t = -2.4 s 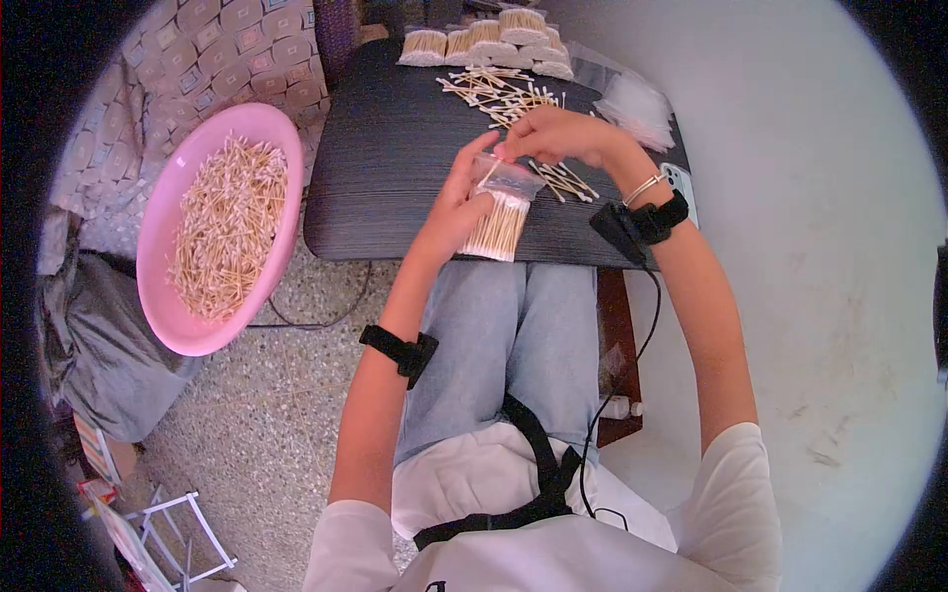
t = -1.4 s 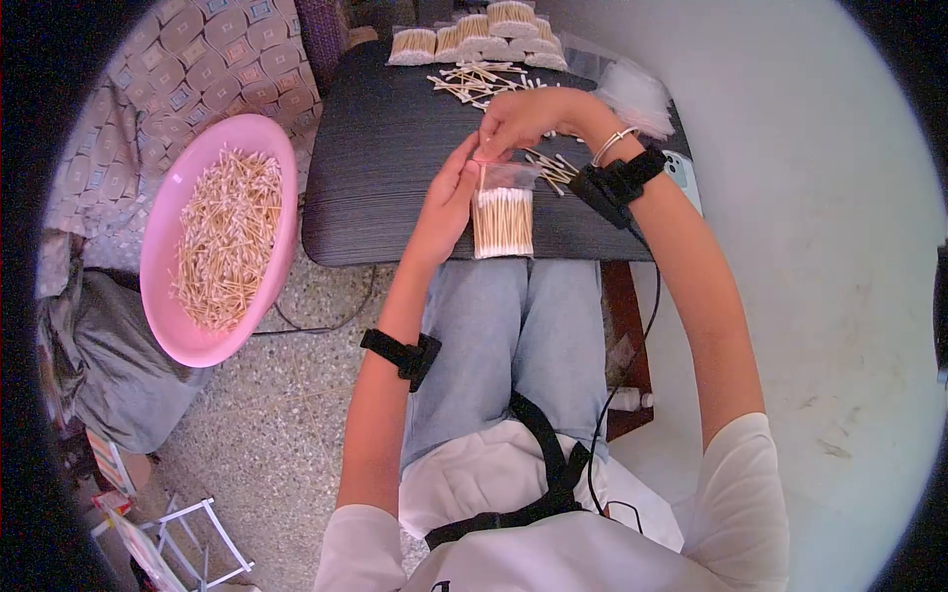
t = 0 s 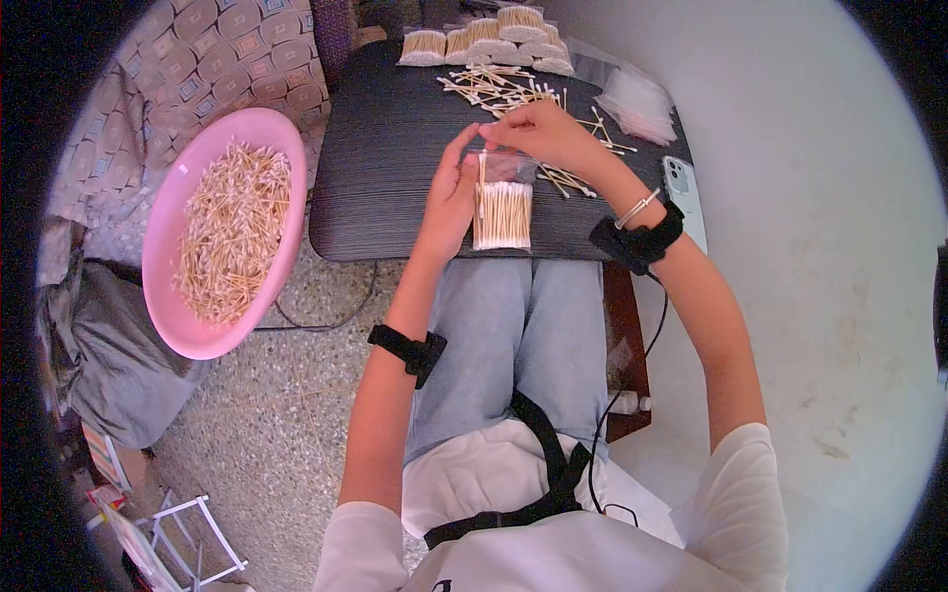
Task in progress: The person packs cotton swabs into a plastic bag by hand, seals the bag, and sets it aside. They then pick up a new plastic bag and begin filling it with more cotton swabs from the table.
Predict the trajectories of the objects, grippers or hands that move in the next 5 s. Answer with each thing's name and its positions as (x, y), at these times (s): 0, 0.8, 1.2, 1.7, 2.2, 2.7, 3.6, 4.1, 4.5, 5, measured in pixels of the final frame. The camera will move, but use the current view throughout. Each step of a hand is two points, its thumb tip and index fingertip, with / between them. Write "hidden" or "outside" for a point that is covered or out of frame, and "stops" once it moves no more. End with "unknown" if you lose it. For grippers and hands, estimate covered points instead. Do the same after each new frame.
clear zip bag filled with cotton swabs: (504, 207) (502, 210) (500, 211) (498, 217) (494, 222) (500, 203) (524, 176) (523, 177) (529, 190) (528, 204)
wooden cotton swab: (481, 175) (481, 197) hidden hidden hidden hidden hidden hidden hidden hidden
wooden cotton swab: hidden (500, 153) (496, 157) (503, 166) (497, 174) (516, 158) (554, 133) (551, 135) (559, 147) (582, 155)
left hand: (479, 156)/(487, 132) (478, 156)/(485, 130) (473, 155)/(487, 133) (468, 153)/(486, 136) (474, 154)/(489, 137) (484, 155)/(488, 135) (494, 180)/(514, 159) (515, 180)/(517, 155) (510, 189)/(519, 169) (497, 200)/(516, 182)
right hand: (483, 137)/(491, 146) (482, 173)/(489, 157) (476, 175)/(484, 163) (481, 182)/(486, 176) (477, 190)/(482, 183) (499, 167)/(500, 167) (530, 140)/(533, 141) (525, 141)/(530, 144) (541, 157)/(540, 152) (562, 161)/(542, 164)

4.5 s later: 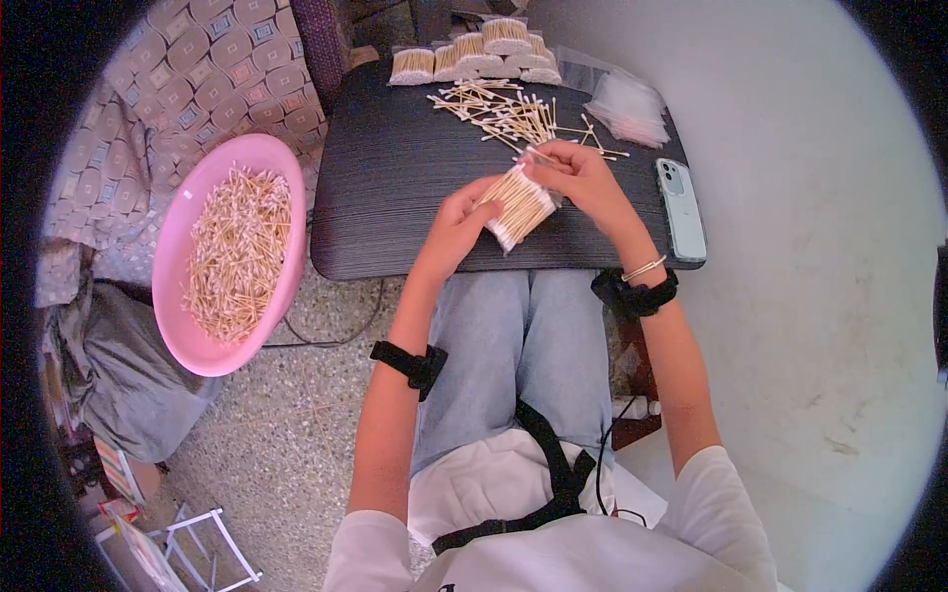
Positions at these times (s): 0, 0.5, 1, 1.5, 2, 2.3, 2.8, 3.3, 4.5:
clear zip bag filled with cotton swabs: (520, 203) (519, 217) (521, 223) (521, 222) (518, 226) (516, 227) (517, 214) stops
wooden cotton swab: (547, 158) (569, 166) (570, 193) (575, 192) (572, 192) (572, 201) (572, 185) (588, 192) (543, 203)
left hand: (501, 204)/(510, 183) (489, 215)/(507, 196) (497, 223)/(516, 203) (498, 214)/(514, 198) (496, 209)/(513, 202) (493, 209)/(513, 204) (501, 193)/(511, 190) (502, 203)/(509, 183) (518, 210)/(516, 189)
right hand: (528, 170)/(528, 165) (549, 173)/(530, 177) (542, 196)/(541, 190) (554, 192)/(551, 187) (542, 199)/(542, 195) (539, 204)/(535, 190) (549, 211)/(537, 181) (599, 200)/(593, 189) (565, 191)/(566, 192)

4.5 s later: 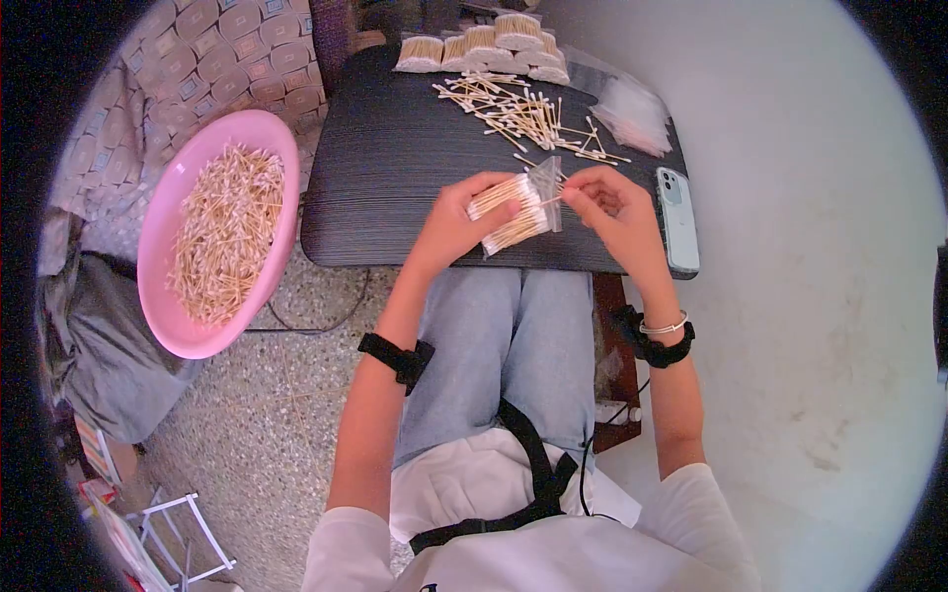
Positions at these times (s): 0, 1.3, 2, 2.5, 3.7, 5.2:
clear zip bag filled with cotton swabs: (512, 209) (515, 209) (514, 203) (509, 202) (487, 184) (492, 212)
left hand: (519, 207)/(517, 185) (511, 193)/(517, 185) (512, 190)/(516, 180) (507, 187)/(510, 176) (473, 161)/(487, 154) (485, 171)/(488, 176)
right hand: (568, 191)/(569, 193) (548, 199)/(550, 202) (542, 209)/(551, 198) (538, 205)/(542, 199) (482, 193)/(491, 162) (520, 174)/(508, 179)

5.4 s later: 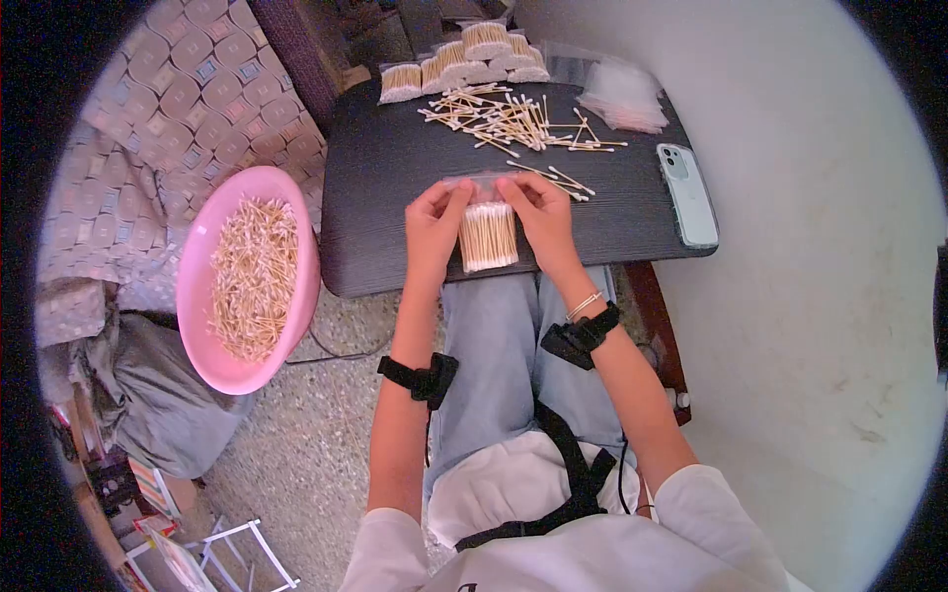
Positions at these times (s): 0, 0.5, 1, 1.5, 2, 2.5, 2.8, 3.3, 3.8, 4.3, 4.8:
clear zip bag filled with cotton swabs: (486, 228) (482, 231) (482, 233) (478, 241) (481, 240) (479, 238) (479, 241) (476, 236) (472, 237) (480, 232) (456, 219)
left hand: (463, 182)/(473, 186) (446, 194)/(453, 193) (442, 197)/(447, 200) (451, 205)/(456, 202) (458, 206)/(458, 205) (456, 201)/(456, 202) (465, 206)/(464, 203) (450, 198)/(456, 199) (442, 195)/(449, 197) (443, 199)/(444, 197) (413, 188)/(414, 188)
right hand: (502, 184)/(496, 186) (504, 186)/(500, 185) (506, 186)/(505, 185) (490, 193)/(490, 193) (488, 197)/(490, 195) (484, 199)/(485, 195) (481, 205)/(482, 200) (488, 195)/(485, 195) (494, 189)/(489, 192) (507, 185)/(505, 187) (462, 224)/(473, 194)

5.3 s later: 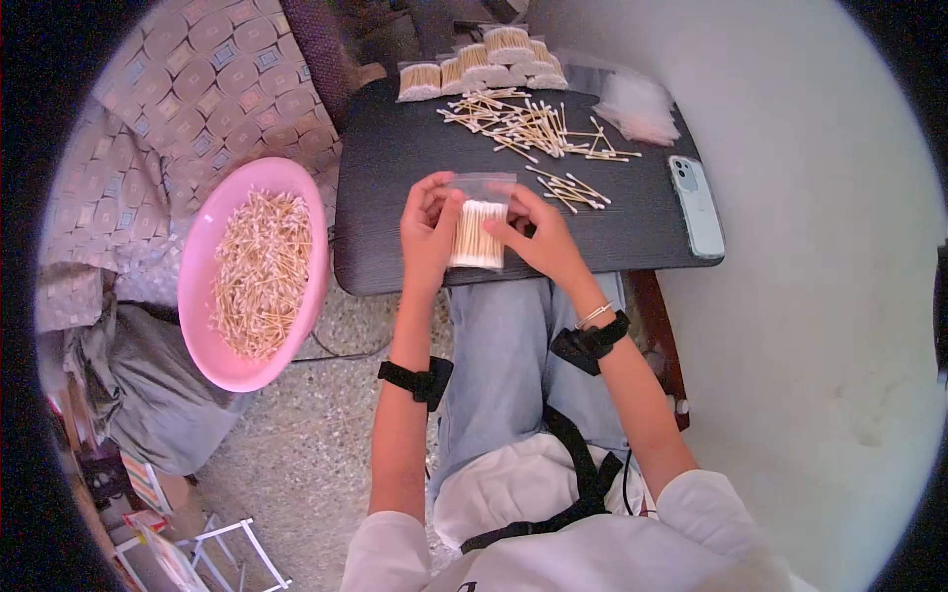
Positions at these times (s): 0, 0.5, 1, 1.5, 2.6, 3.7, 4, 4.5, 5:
clear zip bag filled with cotton swabs: (478, 225) (505, 160) (434, 58) (428, 63) (438, 67) stops
empty clear zip bag: hidden hidden hidden hidden (627, 102) (473, 178) (468, 173) (449, 171) (441, 175)
left hand: (457, 194)/(448, 177) (427, 188)/(430, 176) (448, 199)/(455, 192) (453, 197)/(460, 191) (456, 197)/(464, 195) (451, 189)/(457, 182) (470, 197)/(444, 171) (455, 200)/(435, 174) (458, 213)/(446, 184)
right hand: (484, 229)/(492, 191) (520, 175)/(510, 173) (427, 57)/(445, 67) (426, 69)/(451, 48) (641, 125)/(639, 118) (509, 214)/(516, 207) (493, 205)/(504, 198) (479, 200)/(487, 192) (475, 199)/(480, 175)

